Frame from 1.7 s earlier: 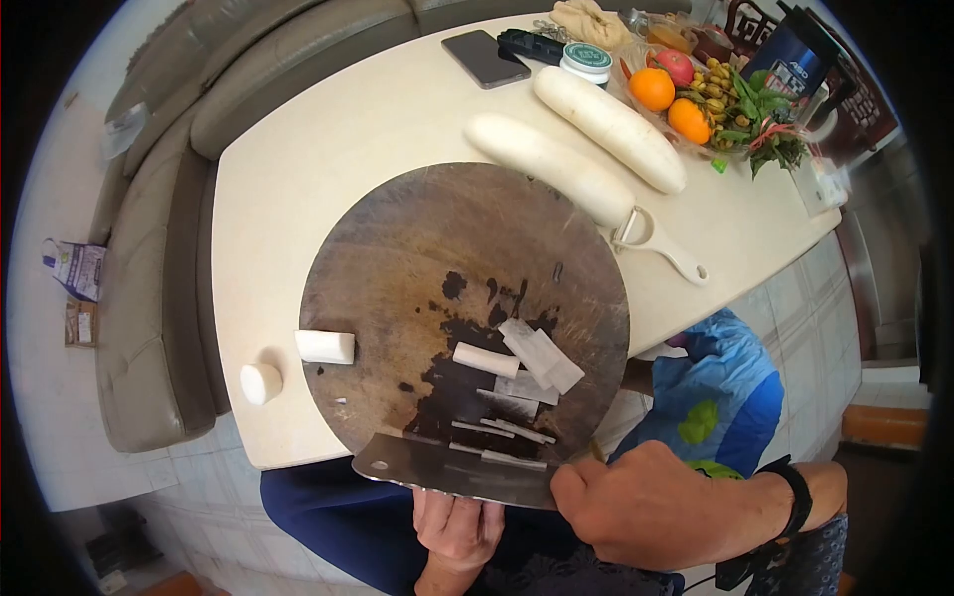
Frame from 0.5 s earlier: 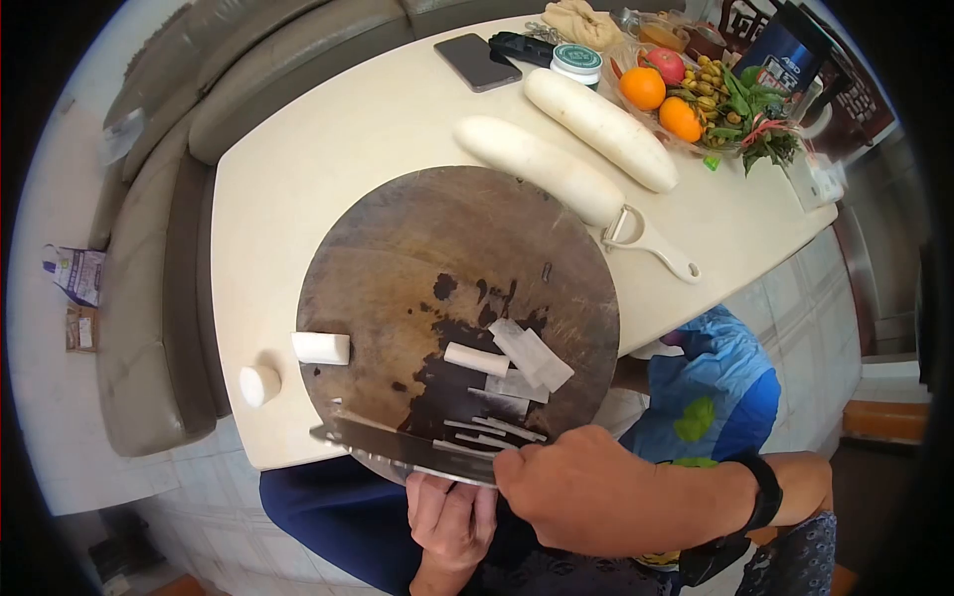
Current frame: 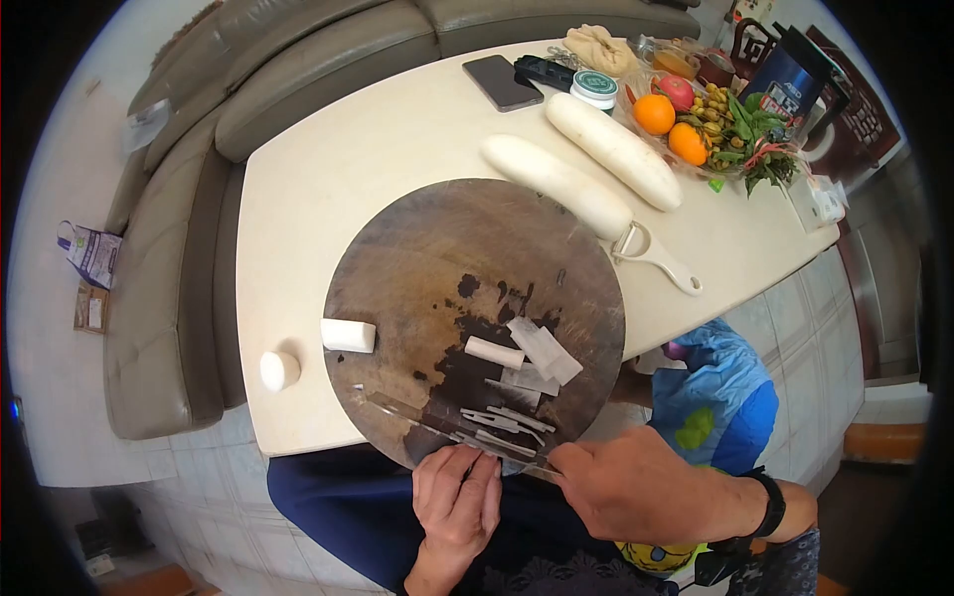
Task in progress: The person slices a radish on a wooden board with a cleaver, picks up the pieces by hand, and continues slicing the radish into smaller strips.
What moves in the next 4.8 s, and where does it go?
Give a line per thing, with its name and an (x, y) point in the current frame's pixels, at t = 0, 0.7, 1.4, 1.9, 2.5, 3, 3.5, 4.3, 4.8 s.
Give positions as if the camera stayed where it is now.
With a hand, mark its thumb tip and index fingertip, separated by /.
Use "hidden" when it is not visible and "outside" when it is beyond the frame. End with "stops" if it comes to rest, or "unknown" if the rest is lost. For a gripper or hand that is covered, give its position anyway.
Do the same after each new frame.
steel cleaver with black handle: (462, 438) (465, 457) (455, 399) (541, 403) (580, 457) (508, 524) (554, 507) (603, 427) (613, 427)
bunch of thin radish strips: (504, 428) (504, 428) (504, 428) (504, 428) (501, 417) (487, 462) (484, 447) hidden hidden
left hand: (494, 469)/(489, 458) (494, 474)/(489, 459) (429, 437)/(463, 402) (456, 477)/(469, 452) (436, 480)/(456, 473) (415, 469)/(456, 459) (456, 438)/(469, 434) (501, 511)/(512, 494) (497, 410)/(492, 389)
right hand: (576, 492)/(580, 476) (581, 507)/(579, 488) (519, 491)/(535, 508) (593, 500)/(605, 512) (652, 508)/(669, 506) (613, 569)/(618, 559) (620, 560)/(631, 558) (667, 510)/(674, 509) (674, 500)/(679, 501)

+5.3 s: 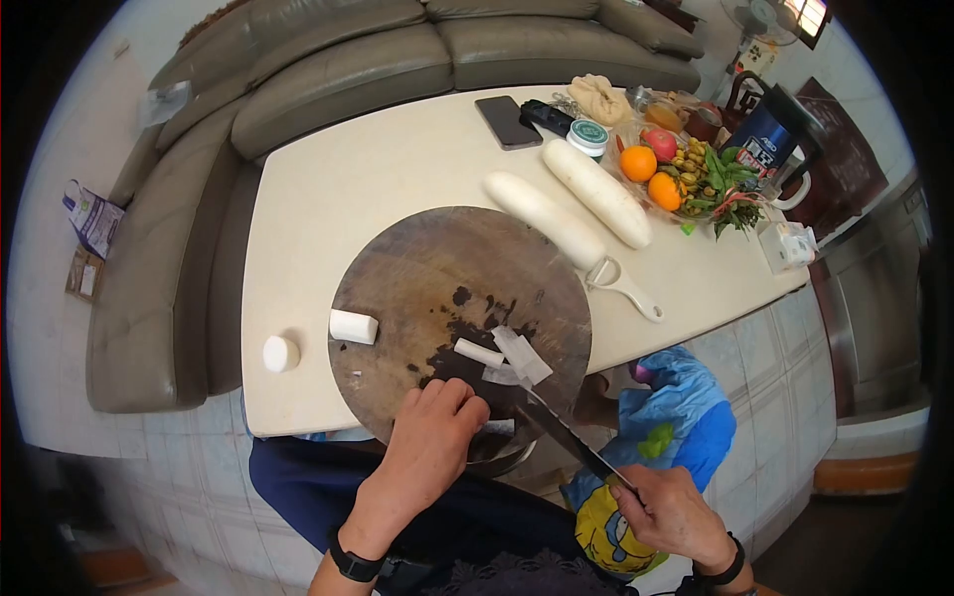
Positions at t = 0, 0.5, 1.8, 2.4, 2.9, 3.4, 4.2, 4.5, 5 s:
steel cleaver with black handle: (566, 437) (521, 446) (437, 447) (457, 443) hidden hidden (587, 344) (670, 325) (695, 329)
thin white radish slice: (496, 426) (463, 438) (470, 438) (484, 444) hidden hidden (483, 428) (498, 437) (515, 451)
left hand: (470, 426)/(478, 419) (466, 467)/(478, 444) (464, 486)/(474, 465) (468, 492)/(467, 469) unknown
right hand: (616, 494)/(624, 492) (605, 486)/(595, 468) (539, 479)/(538, 467) (540, 493)/(542, 480) unknown

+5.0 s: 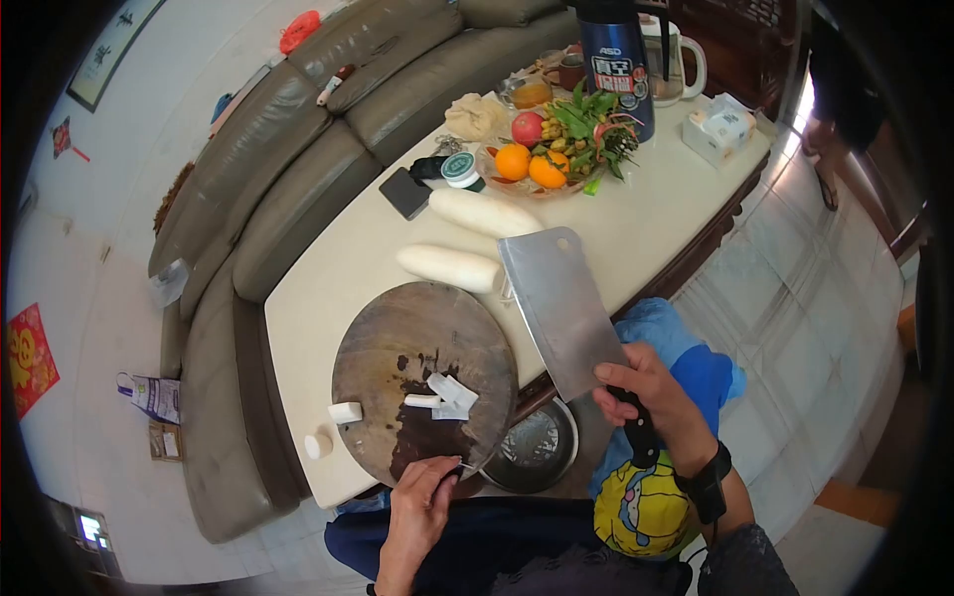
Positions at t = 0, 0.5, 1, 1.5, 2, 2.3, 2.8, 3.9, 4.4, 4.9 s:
steel cleaver with black handle: (563, 311) (555, 315) (568, 313) (566, 313) (569, 315) (565, 313) (552, 322) (547, 321) (457, 393) (448, 474)
thin white radish slice: (449, 413) (449, 413) (449, 413) (449, 413) (449, 413) (449, 413) (454, 408) (425, 424) stops
thin white radish slice: (446, 390) (446, 390) (446, 390) (446, 390) (446, 390) (446, 390) (446, 390) (417, 413) (415, 474) (417, 472)
left hand: (456, 480)/(454, 460) (459, 487)/(463, 477) (456, 486)/(459, 477) (498, 497)/(501, 490) (500, 489)/(500, 483) (451, 452)/(447, 435) (446, 425)/(438, 399) (410, 414)/(402, 399) (405, 473)/(396, 469) (419, 489)/(409, 477)
right hand: (602, 370)/(595, 385) (595, 372)/(588, 387) (604, 368)/(598, 385) (602, 368)/(598, 385) (603, 368)/(599, 384) (600, 369)/(595, 383) (584, 376)/(581, 388) (579, 378)/(581, 389) (519, 437)/(540, 450) (499, 505)/(510, 494)

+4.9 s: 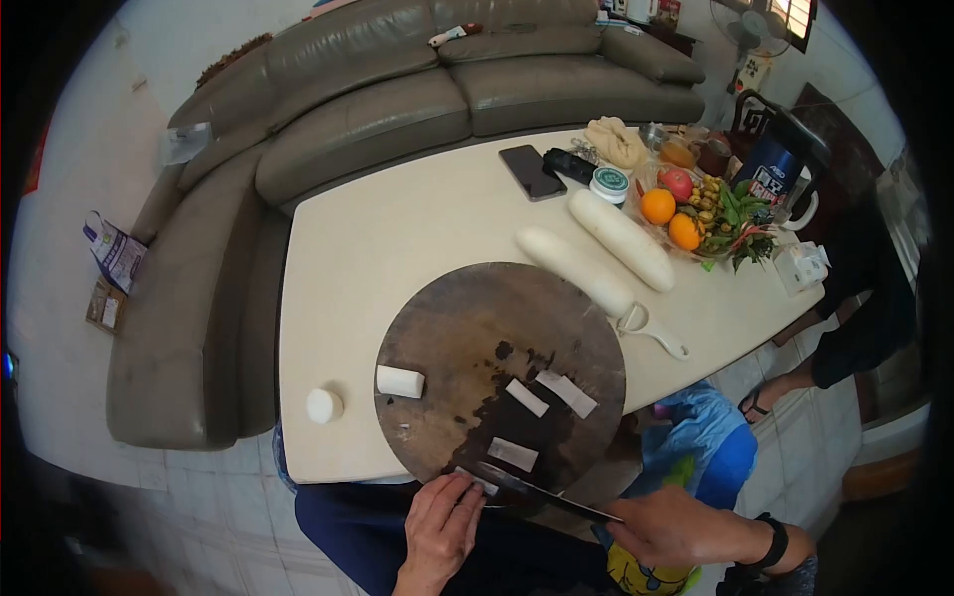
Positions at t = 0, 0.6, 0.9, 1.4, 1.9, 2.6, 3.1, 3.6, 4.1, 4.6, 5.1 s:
steel cleaver with black handle: (549, 496) (501, 508) (502, 510) (500, 503) (499, 503) (464, 484) (489, 501) (472, 469) (474, 495) (541, 431) (613, 394)
thin white radish slice: (477, 481) (475, 485) (481, 486) (485, 487) (484, 488) (482, 487) (481, 487) (493, 477) (491, 479) (494, 481) (492, 504)
left hand: (477, 502)/(480, 489) (477, 507)/(483, 492) (479, 512)/(482, 497) (476, 512)/(477, 501) (473, 513)/(474, 501) (476, 518)/(475, 504) (477, 514)/(478, 500) (479, 512)/(478, 500) (477, 511)/(476, 497) (481, 516)/(483, 469) (487, 521)/(489, 503)
right hand: (614, 536)/(623, 526) (594, 556)/(590, 535) (593, 558)/(591, 534) (588, 551)/(587, 533) (588, 557)/(585, 534) (542, 540)/(545, 528) (574, 555)/(579, 542) (543, 537)/(548, 521) (556, 547)/(556, 532) (604, 495)/(608, 497) (654, 447)/(656, 471)

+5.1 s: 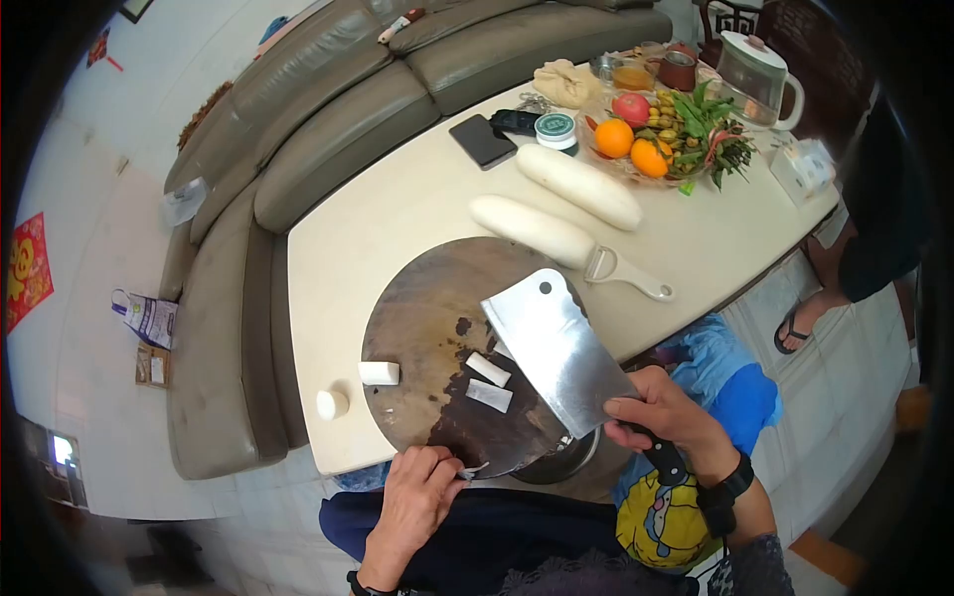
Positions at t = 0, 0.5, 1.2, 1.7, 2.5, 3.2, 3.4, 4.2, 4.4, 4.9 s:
steel cleaver with black handle: (556, 352) (575, 341) (581, 340) (586, 335) (503, 444) (485, 447) (486, 445) (476, 447) stops
thin white radish slice: (489, 395) (489, 395) (489, 395) (490, 390) (496, 421) (500, 443) stops
left hand: (463, 487)/(459, 470) (469, 492)/(469, 484) (527, 460)/(528, 452) (490, 421)/(490, 397) (482, 478)/(495, 455) (486, 489)/(497, 469) stops
right hand: (611, 407)/(620, 432) (624, 403)/(628, 428) (628, 404)/(631, 423) (628, 396)/(636, 424) (595, 480)/(587, 462) (584, 483)/(571, 447) (585, 485)/(575, 455) (567, 490)/(561, 468) (563, 485)/(561, 469) (554, 486)/(553, 466)

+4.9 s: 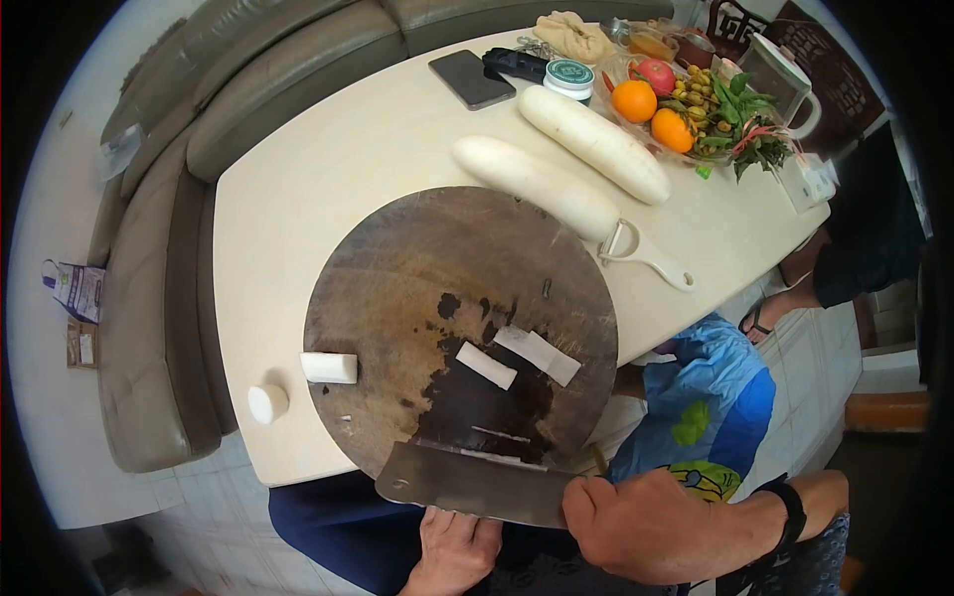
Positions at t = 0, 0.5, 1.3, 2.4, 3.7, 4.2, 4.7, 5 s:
steel cleaver with black handle: (474, 484) (448, 442) (457, 473) (450, 457) (452, 488) (456, 491) (434, 484) (454, 477)
thin white radish slice: (492, 457) (495, 433) (505, 459) (502, 448) (512, 468) (520, 468) (500, 466) (509, 458)
right hand: (592, 525)/(592, 504) (569, 509)/(570, 488) (583, 521)/(585, 504) (586, 505)/(585, 484) (578, 520)/(575, 496) (594, 521)/(592, 499) (564, 515)/(560, 493) (589, 509)/(587, 489)

